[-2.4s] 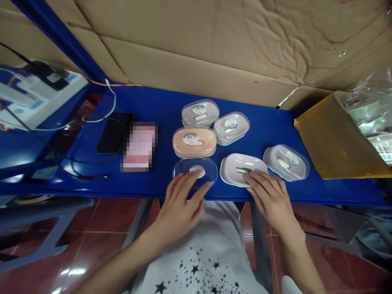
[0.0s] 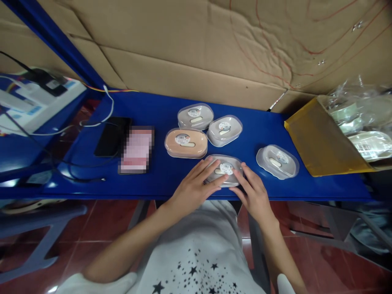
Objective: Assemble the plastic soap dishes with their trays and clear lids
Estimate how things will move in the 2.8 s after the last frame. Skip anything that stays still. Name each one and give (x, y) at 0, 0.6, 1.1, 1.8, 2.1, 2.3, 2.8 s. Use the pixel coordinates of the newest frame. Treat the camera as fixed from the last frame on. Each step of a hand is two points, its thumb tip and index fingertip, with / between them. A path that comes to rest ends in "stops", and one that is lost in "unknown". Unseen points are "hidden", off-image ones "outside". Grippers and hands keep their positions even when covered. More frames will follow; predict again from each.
clear oval lid with sticker: (224, 171) (228, 164) (230, 162) (250, 137) (248, 142) stops
grey slotted soap tray: (224, 172) (227, 166) (231, 164) (231, 161) stops
clear oval lid with sticker: (186, 142) (186, 142) (189, 153) (191, 137) stops
peach soap dish: (186, 145) (186, 145) (189, 156) stops
clear oval lid with sticker: (195, 115) (195, 115) (195, 115) (195, 115) (192, 111) (189, 109) (176, 104)
clear oval lid with sticker: (225, 129) (225, 129) (225, 129) (225, 129) (221, 121) (224, 121) (233, 117)
grey soap dish: (225, 131) (225, 131) (225, 131) (225, 131) (221, 124) (224, 125) (224, 126)
left hand: (216, 186)/(227, 177) (200, 174)/(206, 160) (191, 169)/(190, 153) (194, 122)/(192, 107) (199, 118)/(194, 105) (192, 111)/(187, 101) (199, 121)/(195, 115)
right hand: (233, 187)/(235, 171) (234, 182)/(240, 165) (233, 181)/(239, 168) (242, 136)/(238, 121) (231, 130)/(223, 118) (234, 124)/(231, 117) (236, 118)/(236, 108)

